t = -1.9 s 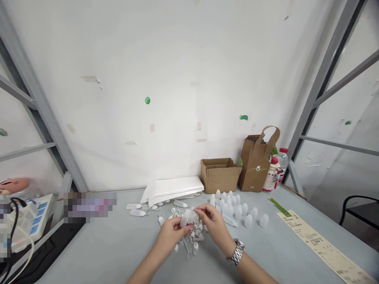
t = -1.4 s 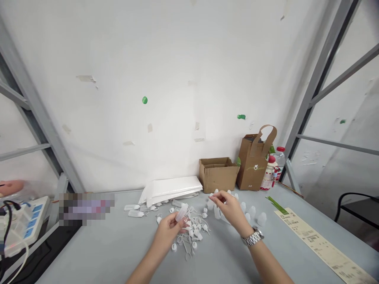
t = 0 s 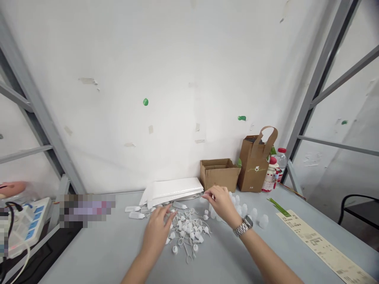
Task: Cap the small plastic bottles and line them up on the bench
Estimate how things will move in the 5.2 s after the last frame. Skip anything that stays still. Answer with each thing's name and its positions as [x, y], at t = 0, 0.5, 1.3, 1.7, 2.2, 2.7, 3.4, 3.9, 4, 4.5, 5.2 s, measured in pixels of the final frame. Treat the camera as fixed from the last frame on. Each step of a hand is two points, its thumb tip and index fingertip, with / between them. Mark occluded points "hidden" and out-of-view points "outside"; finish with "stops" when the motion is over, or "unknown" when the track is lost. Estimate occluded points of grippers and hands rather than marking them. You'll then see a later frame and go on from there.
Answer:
small translucent plastic bottle: [167, 219] [163, 227] stops
small translucent plastic bottle: [132, 209] [133, 209] [133, 212] [132, 214] [176, 213] [185, 223] [181, 218] [186, 222] [187, 222] [184, 222] [184, 221]
left hand: [174, 214]/[173, 206] [126, 219]/[132, 213] [133, 221]/[138, 213] [126, 221]/[134, 219] [175, 216]/[177, 209] [181, 229]/[188, 222] [184, 226]/[185, 217] [183, 224]/[191, 219] [182, 224]/[190, 220] [182, 223]/[188, 218] [181, 221]/[187, 216]
right hand: [203, 194]/[205, 199] [203, 195]/[206, 197] [186, 211]/[183, 210] [194, 215]/[190, 214] [191, 211]/[194, 226] [194, 208]/[199, 225] [196, 204]/[196, 220] [191, 211]/[198, 229] [191, 212]/[198, 230] [189, 217]/[194, 228] [191, 215]/[194, 224]

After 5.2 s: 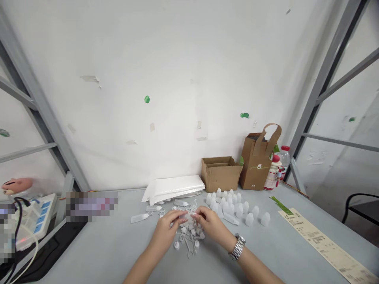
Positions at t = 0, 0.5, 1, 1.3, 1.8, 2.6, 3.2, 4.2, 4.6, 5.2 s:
small translucent plastic bottle: [186, 217] [185, 212] [179, 209] [189, 214] [187, 211] [186, 212] [204, 195] [203, 200] stops
small translucent plastic bottle: [139, 218] [139, 218] [139, 218] [139, 218] [139, 218] [139, 218] [142, 218] [185, 221] stops
left hand: [183, 218]/[189, 213] [182, 212]/[184, 208] [177, 207]/[177, 203] [186, 215]/[187, 209] [183, 213]/[184, 205] [186, 216]/[184, 203] [141, 219]/[145, 218] [186, 225]/[188, 211] [187, 229]/[188, 212] [187, 223]/[188, 222]
right hand: [193, 212]/[196, 221] [195, 213]/[194, 216] [191, 217]/[188, 219] [195, 206]/[193, 214] [211, 195]/[209, 202] [193, 209]/[189, 210] [202, 194]/[204, 198] [192, 209]/[198, 223] [200, 201]/[204, 215] [191, 214]/[193, 222]

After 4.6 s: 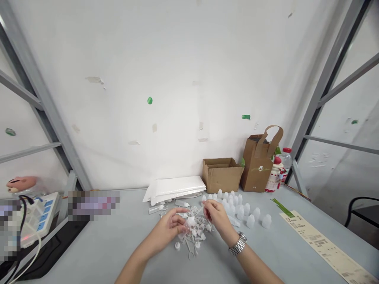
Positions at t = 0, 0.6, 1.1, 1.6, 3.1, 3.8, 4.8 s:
small translucent plastic bottle: hidden hidden hidden hidden hidden [165, 219] [181, 215]
small translucent plastic bottle: [187, 222] [187, 221] [184, 220] [184, 221] [181, 209] [209, 204] hidden
left hand: [187, 230]/[188, 213] [187, 224]/[189, 223] [187, 223]/[186, 217] [184, 212]/[183, 221] [178, 205]/[177, 206] [170, 218]/[164, 226] [184, 216]/[184, 214]
right hand: [200, 202]/[205, 216] [192, 215]/[194, 223] [190, 215]/[193, 221] [191, 217]/[192, 218] [188, 215]/[187, 206] [210, 198]/[210, 202] [202, 201]/[204, 210]

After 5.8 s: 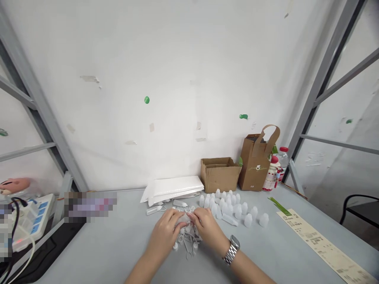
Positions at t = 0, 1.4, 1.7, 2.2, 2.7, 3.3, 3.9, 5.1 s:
small translucent plastic bottle: [184, 219] [186, 221] [183, 226] [178, 212] [186, 215] [179, 211] [204, 204] [210, 204]
small translucent plastic bottle: [154, 210] [154, 210] [154, 210] [154, 210] [154, 210] [154, 210] [154, 209] [171, 209]
left hand: [182, 222]/[186, 216] [183, 222]/[188, 218] [185, 220]/[185, 231] [178, 210]/[179, 212] [188, 221]/[187, 222] [179, 215]/[176, 209] [163, 213]/[164, 207] [173, 211]/[174, 208]
right hand: [190, 213]/[192, 225] [191, 215]/[190, 222] [192, 215]/[190, 217] [191, 211]/[191, 214] [194, 209]/[195, 222] [192, 211]/[187, 213] [206, 199]/[206, 202] [204, 200]/[205, 204]

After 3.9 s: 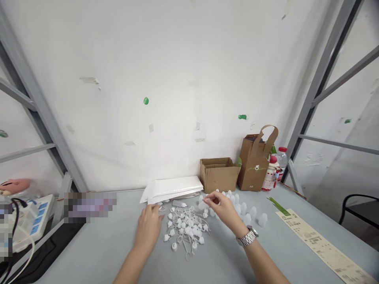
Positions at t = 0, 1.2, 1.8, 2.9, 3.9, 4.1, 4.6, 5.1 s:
small translucent plastic bottle: [153, 209] [170, 210] [185, 223] [184, 224] [182, 218] [184, 216] [184, 218] [178, 212]
left hand: [162, 213]/[163, 207] [171, 212]/[173, 208] [188, 228]/[188, 228] [184, 225]/[190, 222] [179, 219]/[184, 210] [180, 220]/[184, 210] [181, 221]/[185, 212] [177, 213]/[177, 209]
right hand: [204, 199]/[205, 202] [203, 200]/[203, 204] [193, 207]/[197, 223] [190, 218]/[192, 224] [196, 206]/[198, 193] [191, 210]/[190, 220] [189, 212]/[192, 226] [191, 212]/[189, 214]

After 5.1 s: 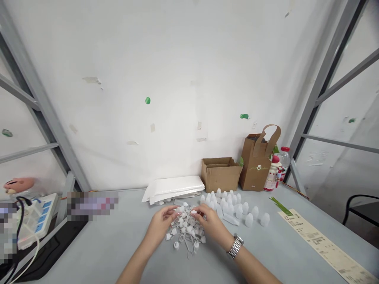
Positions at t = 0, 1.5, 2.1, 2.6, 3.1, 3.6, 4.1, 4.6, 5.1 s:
small translucent plastic bottle: [181, 211] [181, 213] [204, 207] [211, 209] hidden hidden hidden hidden hidden
small translucent plastic bottle: hidden hidden hidden [157, 203] [155, 203] [167, 207] [187, 220] stops
left hand: [179, 212]/[179, 208] [178, 219]/[177, 208] [170, 213]/[173, 204] [155, 211]/[161, 201] [154, 209]/[157, 201] [168, 208]/[170, 205] [190, 223]/[189, 220] [189, 223]/[187, 222] [188, 226]/[189, 219]
right hand: [193, 211]/[191, 214] [194, 210]/[193, 219] [204, 202]/[207, 208] [215, 204]/[217, 210] [211, 195]/[215, 198] [199, 204]/[201, 213] [195, 206]/[201, 221] [202, 198]/[205, 215] [190, 211]/[195, 225]

